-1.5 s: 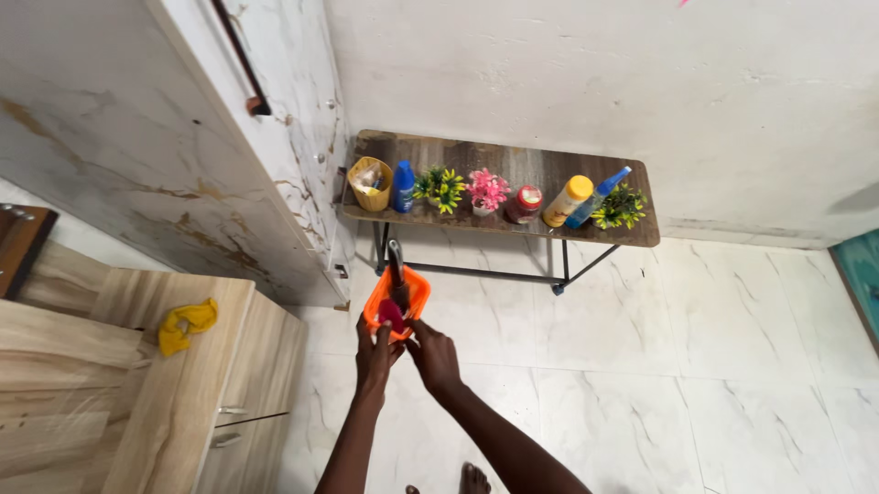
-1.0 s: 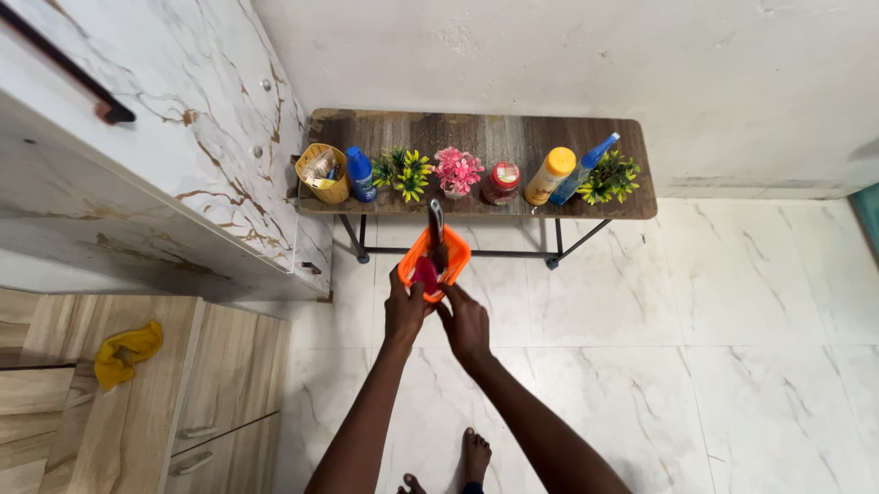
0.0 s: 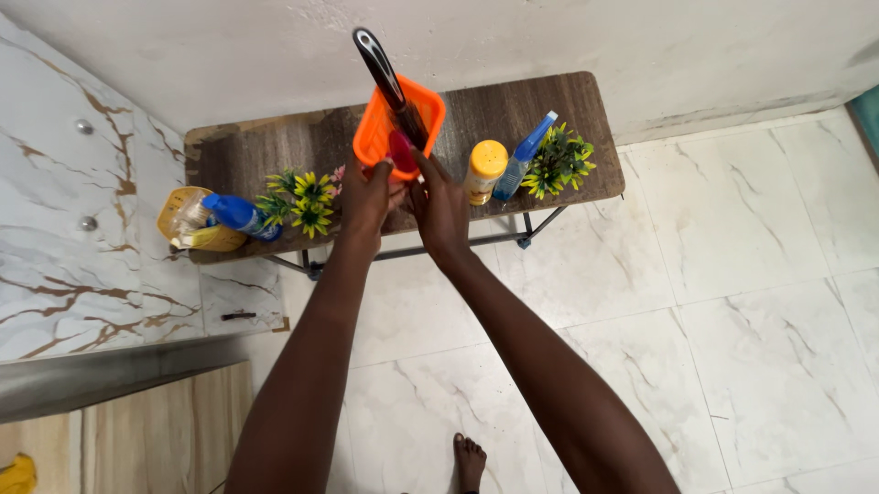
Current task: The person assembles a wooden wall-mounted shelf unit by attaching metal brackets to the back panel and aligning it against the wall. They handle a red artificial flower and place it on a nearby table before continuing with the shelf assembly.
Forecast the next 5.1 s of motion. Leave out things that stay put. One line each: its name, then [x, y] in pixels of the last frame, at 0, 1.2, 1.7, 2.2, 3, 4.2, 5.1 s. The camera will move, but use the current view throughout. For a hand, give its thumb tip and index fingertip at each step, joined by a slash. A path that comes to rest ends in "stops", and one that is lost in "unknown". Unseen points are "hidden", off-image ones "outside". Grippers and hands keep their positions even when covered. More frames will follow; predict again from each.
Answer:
left hand: [387, 160]/[379, 150] [397, 158]/[384, 147] [393, 183]/[387, 174] [357, 256]/[351, 243] outside/[137, 489] outside outside
right hand: [417, 183]/[414, 145] [441, 208]/[436, 180] [433, 212]/[430, 184] [392, 266]/[384, 239] outside/[137, 493] outside outside

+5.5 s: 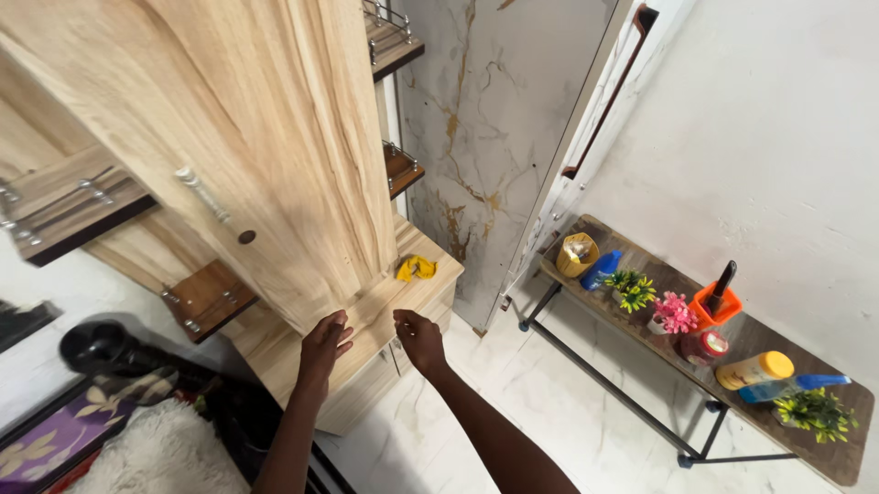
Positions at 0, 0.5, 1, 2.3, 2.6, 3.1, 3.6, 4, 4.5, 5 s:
left hand: [340, 321]/[343, 315] [322, 331]/[331, 322] [180, 273]/[255, 219] [0, 183]/[175, 50] outside/[174, 52] outside outside outside outside outside
right hand: [397, 322]/[397, 312] [374, 319]/[370, 310] [385, 209]/[348, 198] [449, 94]/[334, 30] [472, 94]/[365, 33] outside outside outside outside outside

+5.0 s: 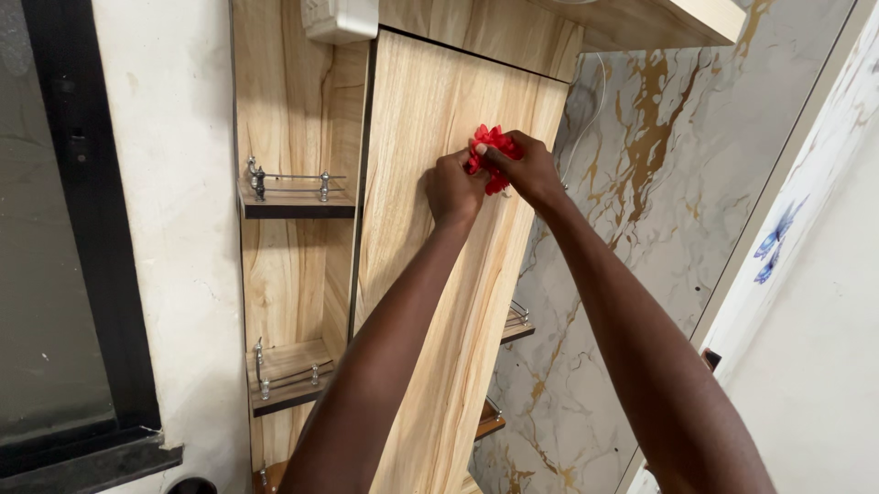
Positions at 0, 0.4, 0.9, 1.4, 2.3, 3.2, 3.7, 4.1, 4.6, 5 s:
red artificial flower: [493, 158] [498, 174] [502, 189] [554, 237] [838, 338] outside outside outside outside outside
left hand: [488, 165]/[482, 159] [486, 176]/[484, 174] [491, 193]/[488, 181] [541, 231]/[546, 215] [823, 338]/[825, 324] outside outside outside outside outside
right hand: [481, 147]/[493, 154] [482, 147]/[487, 160] [527, 165]/[506, 179] [580, 223]/[565, 222] [872, 363]/[861, 335] outside outside outside outside outside

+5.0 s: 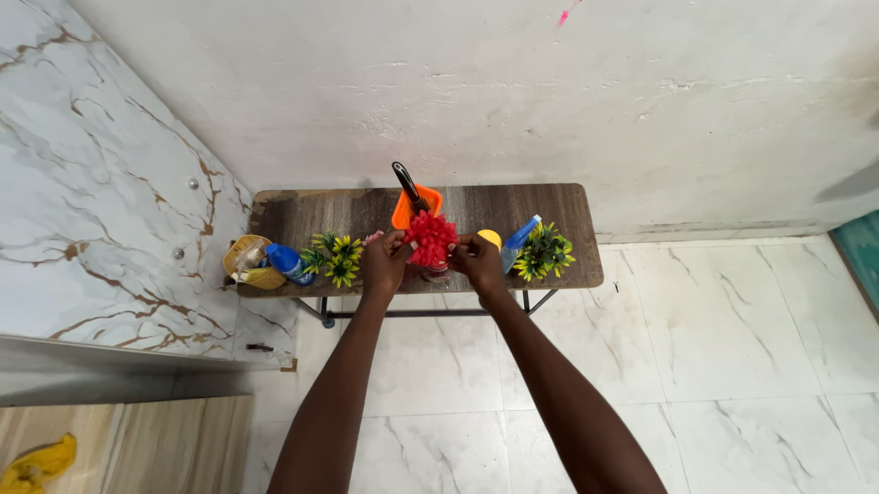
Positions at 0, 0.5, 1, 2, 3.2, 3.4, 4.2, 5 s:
red artificial flower: [431, 239] [414, 214] [413, 216] hidden hidden hidden hidden hidden
left hand: [415, 243]/[408, 235] [396, 231]/[389, 212] [392, 250]/[395, 235] [325, 297]/[322, 252] unknown
right hand: [455, 246]/[453, 243] [434, 233]/[440, 215] [435, 250]/[436, 236] [364, 288]/[355, 256] unknown

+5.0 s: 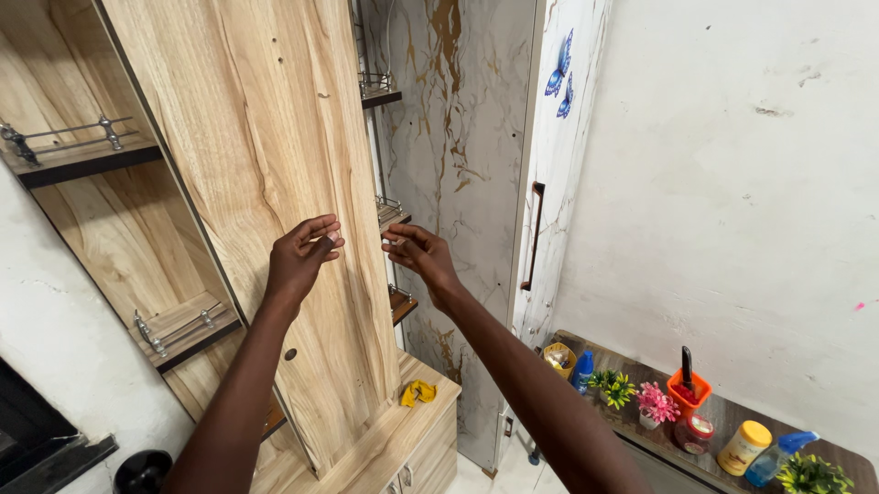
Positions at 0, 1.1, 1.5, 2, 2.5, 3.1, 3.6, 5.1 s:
left hand: [331, 235]/[332, 218] [296, 244]/[295, 229] [267, 257]/[266, 239] [234, 263]/[222, 248] [230, 262]/[191, 249] [243, 264]/[199, 257] [221, 286]/[189, 283] [177, 292]/[126, 296]
right hand: [401, 240]/[394, 229] [390, 244]/[380, 234] [384, 249]/[375, 240] [383, 247]/[376, 239] [393, 241]/[387, 234] [412, 231]/[404, 229] [419, 231]/[414, 229] [415, 195]/[418, 190]

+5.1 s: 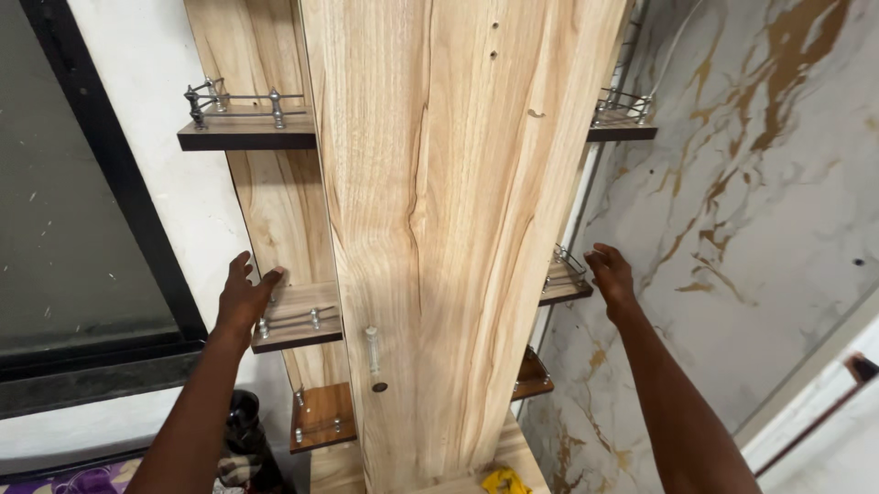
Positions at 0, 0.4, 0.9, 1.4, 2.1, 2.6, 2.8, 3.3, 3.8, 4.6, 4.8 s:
left hand: [281, 270]/[244, 253] [294, 277]/[260, 271] [298, 279]/[252, 274] [290, 282]/[278, 278] [290, 282]/[281, 277] [291, 276]/[278, 269] [292, 278]/[279, 270] [298, 278]/[284, 269] [297, 279]/[284, 270] [296, 283]/[284, 277] [297, 284]/[284, 278]
right hand: [589, 254]/[596, 247] [562, 246]/[564, 227] [566, 236]/[561, 238] [566, 238]/[560, 239] [570, 244]/[563, 242] [575, 249]/[566, 242] [582, 283]/[565, 246] [582, 252]/[571, 253] [585, 245]/[581, 259] [581, 253]/[574, 251] [579, 252]/[574, 251]

